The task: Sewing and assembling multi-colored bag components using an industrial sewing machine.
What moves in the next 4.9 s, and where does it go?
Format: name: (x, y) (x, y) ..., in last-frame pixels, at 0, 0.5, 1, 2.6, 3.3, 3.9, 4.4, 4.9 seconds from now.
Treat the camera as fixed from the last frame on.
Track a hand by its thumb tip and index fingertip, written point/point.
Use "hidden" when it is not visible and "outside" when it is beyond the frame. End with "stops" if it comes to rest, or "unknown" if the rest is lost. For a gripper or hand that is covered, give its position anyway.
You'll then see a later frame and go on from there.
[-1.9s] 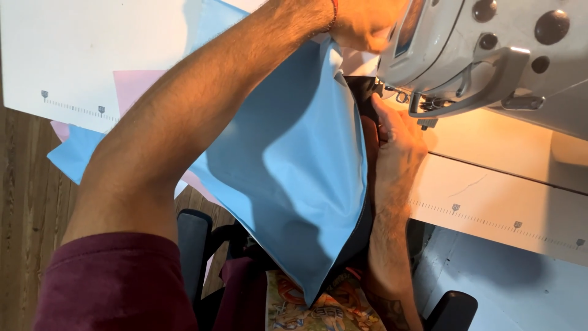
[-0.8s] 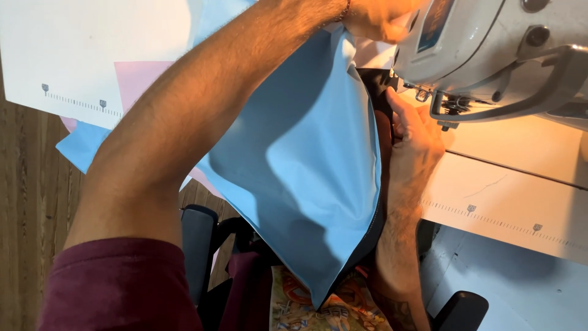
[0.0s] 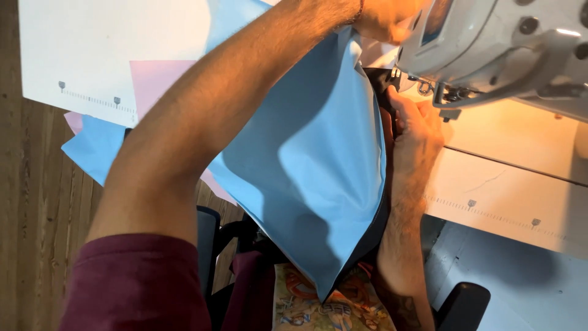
blue, black, white and pink fabric bag: (308, 152) (293, 129) (289, 112) (273, 106) (279, 114) (281, 107) (291, 112) (293, 107)
right hand: (388, 107)/(393, 93) (406, 116)/(403, 104) (400, 123)/(407, 108) (511, 190)/(523, 184) unknown

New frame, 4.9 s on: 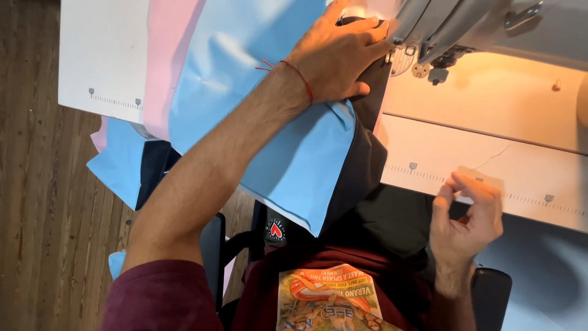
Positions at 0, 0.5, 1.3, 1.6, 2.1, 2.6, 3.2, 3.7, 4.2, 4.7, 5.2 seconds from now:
blue, black, white and pink fabric bag: (266, 87) (269, 90) (284, 83) (280, 84) (282, 85) (285, 92) (283, 90) (281, 83) (278, 76) (275, 70) (273, 64)
left hand: (366, 91)/(389, 42) (379, 124)/(362, 106) (340, 187)/(333, 157) (380, 135)/(387, 74) (378, 117)/(394, 74) (376, 129)/(394, 75) (374, 123)/(387, 67) (379, 110)/(396, 56) (377, 91)/(372, 57) (370, 163)/(367, 134) (344, 130)/(362, 112)
right hand: (449, 185)/(456, 181) (381, 200)/(378, 191) (362, 168)/(352, 179) (356, 171)/(353, 179) (361, 177)/(357, 183) (366, 185)/(364, 183) (364, 185)/(362, 186) (365, 188)/(357, 197) (368, 188)/(349, 192) (355, 188)/(341, 184) (352, 179)/(339, 169)

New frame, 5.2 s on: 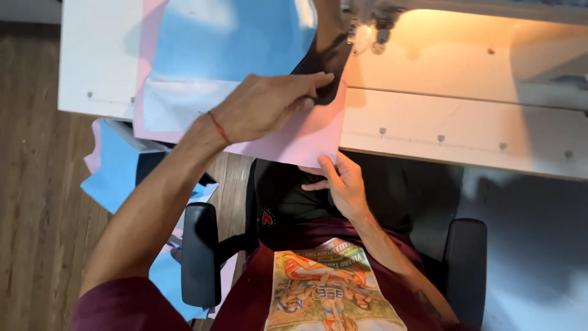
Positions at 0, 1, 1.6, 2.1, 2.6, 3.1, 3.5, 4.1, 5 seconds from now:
blue, black, white and pink fabric bag: (239, 51) (234, 41) (231, 39) (231, 41) (232, 45) (236, 40) (240, 39) (246, 36) (246, 33)
left hand: (308, 106)/(324, 89) (321, 155)/(324, 131) (328, 146)/(323, 135) (326, 149)/(325, 136) (327, 146)/(323, 133) (327, 141)/(327, 126) (332, 137)/(329, 125) (334, 128)/(333, 120) (338, 111)/(341, 97)
right hand: (325, 159)/(313, 151) (326, 161)/(326, 153) (346, 143)/(343, 129) (348, 147)/(343, 131) (348, 144)/(344, 128) (352, 141)/(346, 126) (358, 144)/(348, 121) (358, 134)/(354, 116) (365, 124)/(352, 96)

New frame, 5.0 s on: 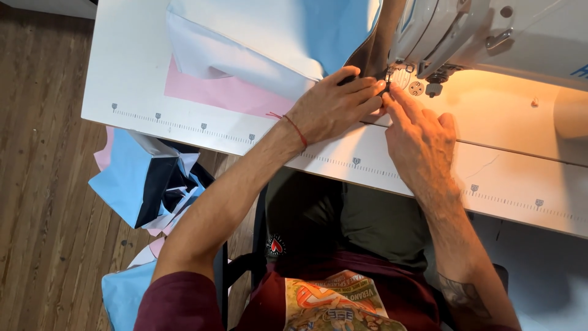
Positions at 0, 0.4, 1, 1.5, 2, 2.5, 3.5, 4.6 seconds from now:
blue, black, white and pink fabric bag: (285, 32) (276, 30) (286, 22) (278, 54) (268, 70) (270, 75) (268, 72) (271, 67)
left hand: (372, 111)/(376, 98) (367, 104)/(359, 89) (341, 82)/(363, 54) (349, 142)/(343, 133) (337, 142)/(334, 135) (351, 147)/(347, 141) (344, 147)/(345, 141) (339, 160)/(338, 120)
right hand: (400, 125)/(389, 97) (388, 125)/(389, 95) (360, 138)/(364, 124) (356, 158)/(359, 146) (363, 166)/(363, 148) (317, 186)/(331, 157) (323, 181)/(336, 167) (358, 159)/(365, 142)

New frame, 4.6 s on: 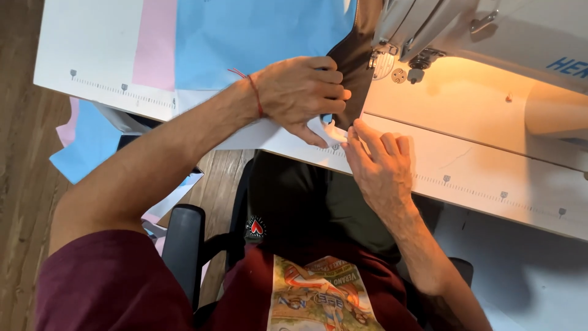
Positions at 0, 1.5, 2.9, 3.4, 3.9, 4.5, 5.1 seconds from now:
blue, black, white and pink fabric bag: (257, 46) (243, 59) (245, 53) (248, 54) (243, 50) (249, 43) (241, 34)
left hand: (325, 149)/(326, 107) (333, 144)/(328, 121) (332, 142)/(333, 116) (341, 132)/(334, 109) (344, 119)/(340, 98) (344, 109)/(337, 91) (353, 93)/(348, 87)
right hand: (346, 148)/(352, 131) (280, 184)/(305, 140) (355, 149)/(354, 126) (360, 146)/(358, 120) (362, 135)/(361, 109) (362, 130)/(365, 101) (299, 151)/(314, 105)

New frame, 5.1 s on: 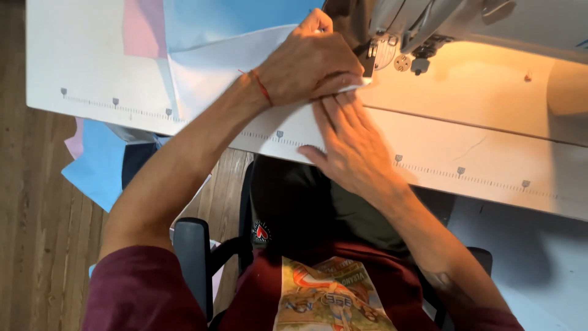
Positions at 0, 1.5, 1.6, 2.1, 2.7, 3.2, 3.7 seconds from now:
blue, black, white and pink fabric bag: (243, 23) (262, 12) (260, 11) (260, 10) (263, 14) (262, 8) (264, 5)
left hand: (361, 85)/(356, 79) (366, 94)/(355, 83) (366, 93)/(356, 84) (368, 95)/(357, 84) stops
right hand: (303, 147)/(320, 99) (264, 135)/(310, 120) (263, 136)/(311, 119) (263, 135)/(308, 116) (262, 131)/(311, 117) (266, 128)/(312, 129) (267, 125)/(312, 122)

